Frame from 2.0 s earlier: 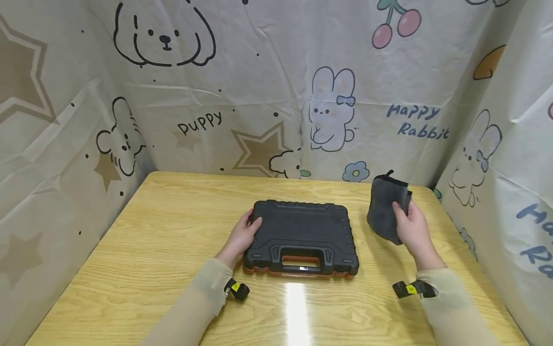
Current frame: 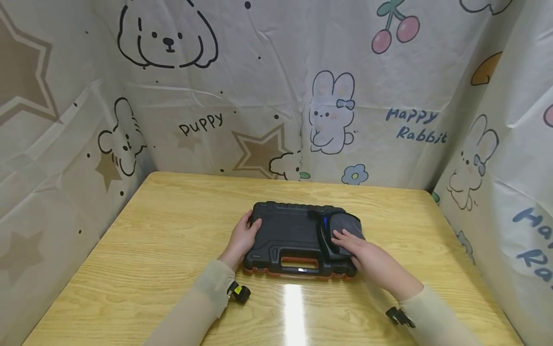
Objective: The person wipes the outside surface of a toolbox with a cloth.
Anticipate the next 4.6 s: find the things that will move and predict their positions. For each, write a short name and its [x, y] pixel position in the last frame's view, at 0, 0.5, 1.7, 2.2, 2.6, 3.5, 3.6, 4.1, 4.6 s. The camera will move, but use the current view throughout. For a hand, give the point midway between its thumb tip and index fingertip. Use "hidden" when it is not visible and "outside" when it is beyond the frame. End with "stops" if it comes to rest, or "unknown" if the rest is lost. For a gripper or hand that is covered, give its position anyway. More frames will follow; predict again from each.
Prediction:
gray cloth with black trim: [342, 235] [345, 252] [337, 221] [329, 207] [329, 210] [332, 246] [332, 249] [331, 255] [329, 240]
right hand: [333, 245] [336, 261] [330, 228] [320, 211] [317, 215] [317, 257] [317, 260] [316, 264] [316, 247]

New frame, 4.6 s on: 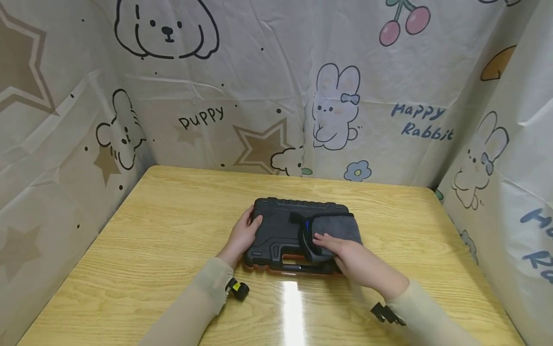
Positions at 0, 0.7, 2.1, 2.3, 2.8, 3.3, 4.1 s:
gray cloth with black trim: [331, 237] [320, 208] [316, 240] [315, 239] [311, 220] [305, 209] [292, 233]
right hand: [318, 245] [304, 213] [298, 247] [298, 242] [294, 224] [286, 216] [277, 242]

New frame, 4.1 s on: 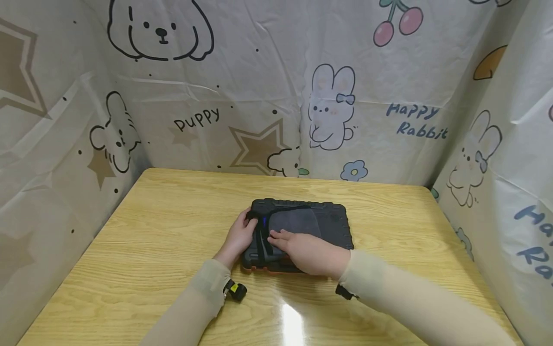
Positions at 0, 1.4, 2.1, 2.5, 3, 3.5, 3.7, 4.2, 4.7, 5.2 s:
gray cloth with black trim: [289, 234] [285, 220] [277, 208] [275, 214] [277, 232] [277, 251] [276, 254] [276, 257] [275, 251] [313, 234]
right hand: [274, 243] [269, 227] [255, 212] [255, 219] [258, 241] [260, 258] [260, 261] [261, 265] [269, 256] [317, 224]

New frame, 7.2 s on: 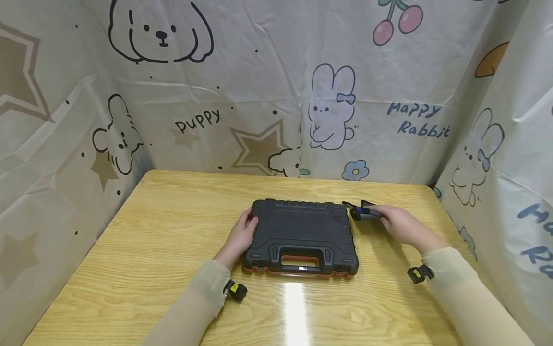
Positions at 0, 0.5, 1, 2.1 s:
gray cloth with black trim: [370, 212] [375, 223] [376, 227] [378, 233]
right hand: [363, 211] [358, 231] [359, 239] [358, 244]

